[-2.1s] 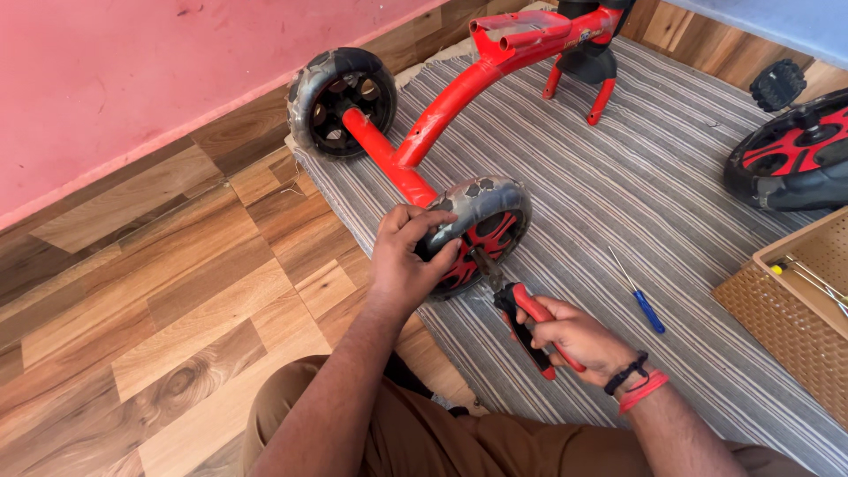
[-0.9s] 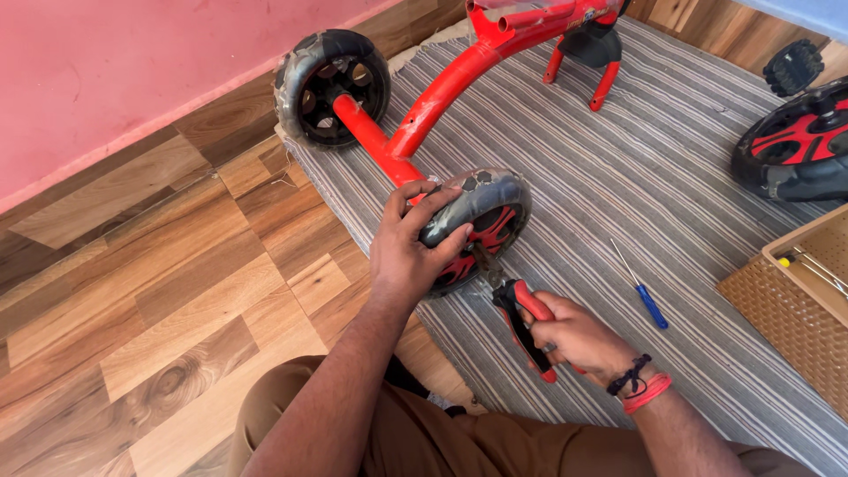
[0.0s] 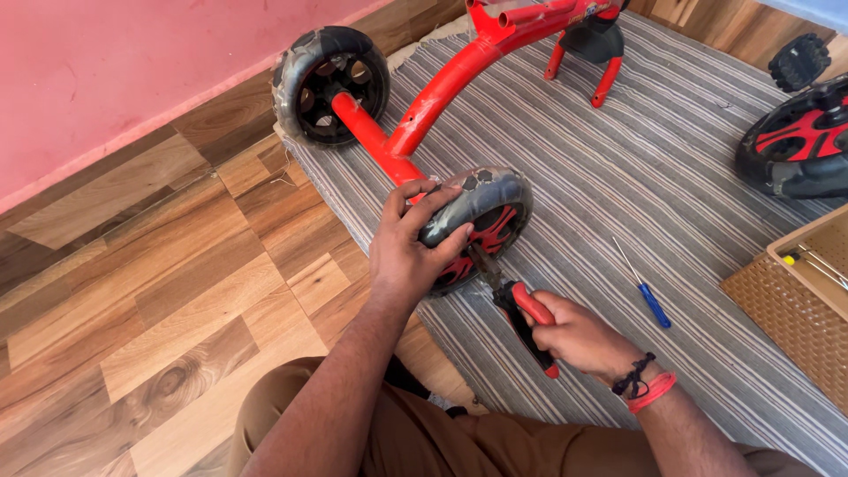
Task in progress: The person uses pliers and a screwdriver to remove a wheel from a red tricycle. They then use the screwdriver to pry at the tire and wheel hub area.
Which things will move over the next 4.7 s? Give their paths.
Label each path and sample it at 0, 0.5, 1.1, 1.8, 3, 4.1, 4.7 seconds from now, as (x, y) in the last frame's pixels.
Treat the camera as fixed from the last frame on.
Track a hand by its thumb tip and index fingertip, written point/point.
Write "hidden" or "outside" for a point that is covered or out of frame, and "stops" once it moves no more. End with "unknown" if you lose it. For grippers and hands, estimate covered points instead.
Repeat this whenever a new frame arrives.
right hand: (536, 339)/(523, 325) (547, 324)/(537, 317) (520, 343)/(512, 328) (539, 334)/(528, 322) (517, 342)/(511, 331) (524, 340)/(517, 331) (533, 329)/(517, 317)

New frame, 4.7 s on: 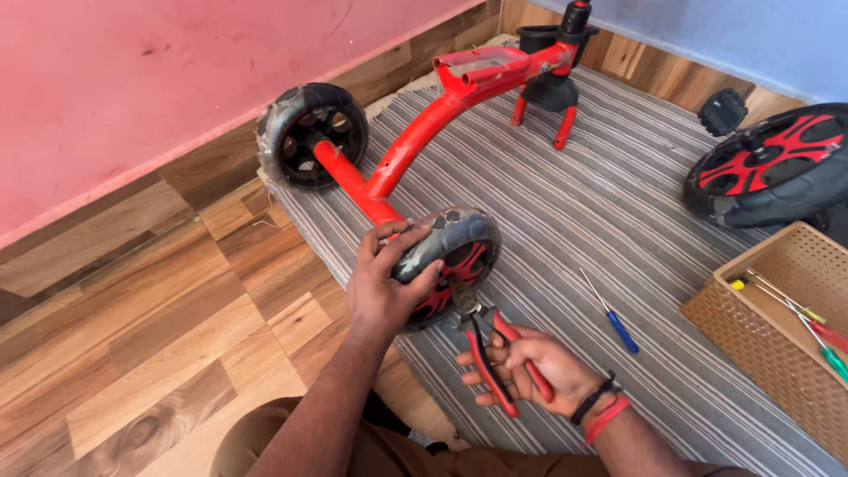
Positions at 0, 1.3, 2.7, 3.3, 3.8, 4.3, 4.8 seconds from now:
right hand: (509, 358)/(493, 347) (499, 376)/(486, 355) (513, 368)/(497, 350) (508, 372)/(486, 353) (520, 351)/(504, 345) (501, 367)/(478, 349) (505, 370)/(483, 354)

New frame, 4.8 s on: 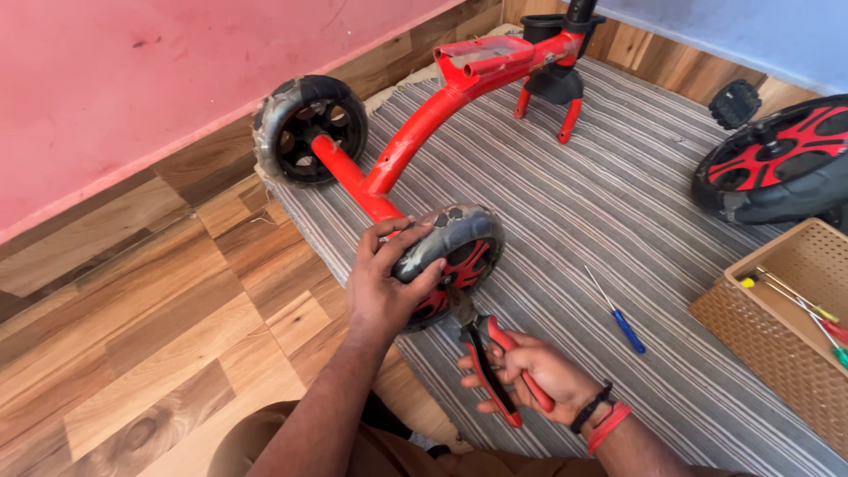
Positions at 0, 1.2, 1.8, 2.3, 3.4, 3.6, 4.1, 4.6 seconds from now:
left hand: (440, 268)/(425, 227) (438, 266)/(422, 228) (437, 269)/(422, 229) (438, 270)/(423, 231) (439, 270)/(424, 230) (437, 269)/(421, 228) (459, 337)/(439, 315) (501, 359)/(506, 357)
right hand: (508, 371)/(485, 355) (503, 369)/(489, 354) (508, 365)/(479, 346) (501, 374)/(492, 362) (503, 373)/(486, 352) (511, 376)/(493, 346) (514, 364)/(499, 353) (502, 355)/(503, 364)

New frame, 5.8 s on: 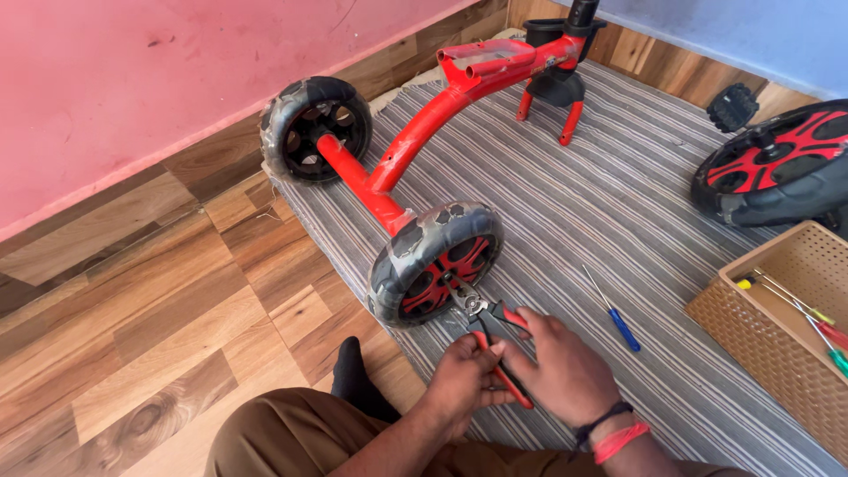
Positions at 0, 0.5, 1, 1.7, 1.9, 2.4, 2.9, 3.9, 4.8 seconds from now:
left hand: (497, 348)/(506, 347) (494, 359)/(499, 349) (493, 352)/(502, 348) (499, 347)/(502, 342) (496, 341)/(502, 335) (495, 316)/(522, 343) (484, 312)/(511, 338) (487, 359)/(510, 333) (505, 337)/(513, 323)
right hand: (504, 346)/(520, 304) (491, 372)/(522, 317) (501, 350)/(527, 323) (502, 392)/(536, 315) (500, 390)/(528, 322) (506, 357)/(493, 364) (517, 340)/(487, 382) (519, 346)/(511, 359) (507, 383)/(544, 315)

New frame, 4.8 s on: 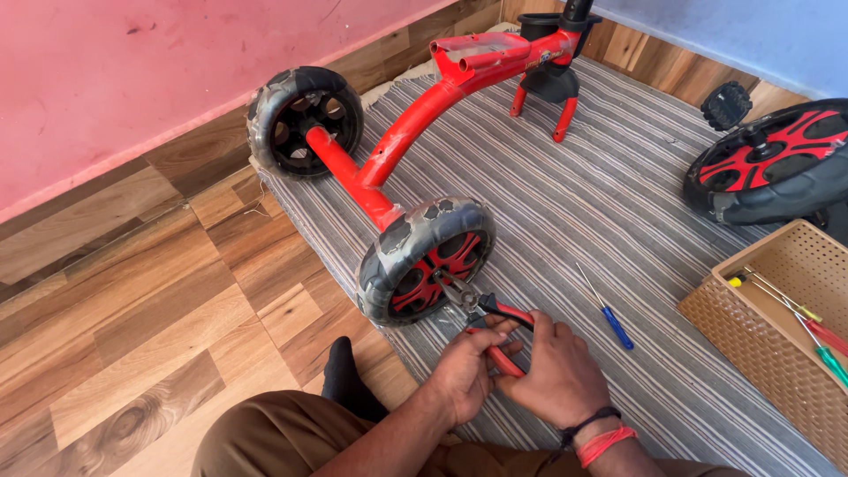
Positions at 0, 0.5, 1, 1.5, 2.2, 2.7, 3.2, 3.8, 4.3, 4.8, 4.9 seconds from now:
red and black pliers: (482, 313) (477, 318) (476, 318) (470, 315) (474, 315) (469, 323) stops
left hand: (499, 334)/(507, 320) (487, 340)/(499, 325) (490, 308)/(518, 335) (493, 317)/(507, 321) (473, 300)/(514, 317) (486, 319)/(492, 319) (491, 316)/(500, 323) (488, 337)/(487, 329) (483, 341)/(493, 317) stops
right hand: (501, 381)/(539, 312) (487, 385)/(524, 314) (521, 334)/(482, 360) (516, 321)/(504, 348) (524, 347)/(494, 382) (510, 340)/(503, 371) (492, 398)/(508, 371) (480, 395)/(493, 353) (479, 398)/(500, 343) (479, 396)/(506, 329) (479, 395)/(505, 330)

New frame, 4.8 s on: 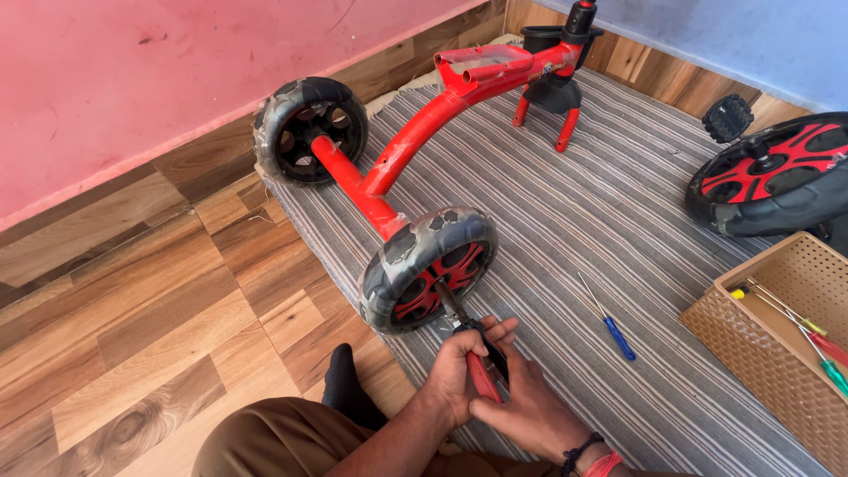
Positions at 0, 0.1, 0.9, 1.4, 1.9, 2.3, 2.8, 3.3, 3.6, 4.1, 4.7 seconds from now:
red and black pliers: (468, 330) (469, 329) (467, 323) (465, 324) (473, 327) (469, 323) (460, 328) (468, 327) (455, 330) (463, 338) (501, 322)
left hand: (482, 348)/(496, 322) (482, 347)/(495, 322) (472, 313)/(498, 325) (472, 313)/(502, 323) (474, 310)/(497, 326) (473, 306)/(496, 321) (478, 319)/(488, 320) (486, 329)/(493, 328) (477, 318)/(486, 323) (494, 332)/(482, 339) (437, 301)/(427, 289)
right hand: (479, 404)/(507, 336) (479, 403)/(506, 338) (514, 359)/(474, 371) (511, 341)/(464, 375) (477, 421)/(526, 328) (498, 368)/(485, 385) (511, 340)/(471, 379) (481, 417)/(527, 352) (482, 399)/(488, 388) (473, 394)/(468, 387) (493, 334)/(508, 313)

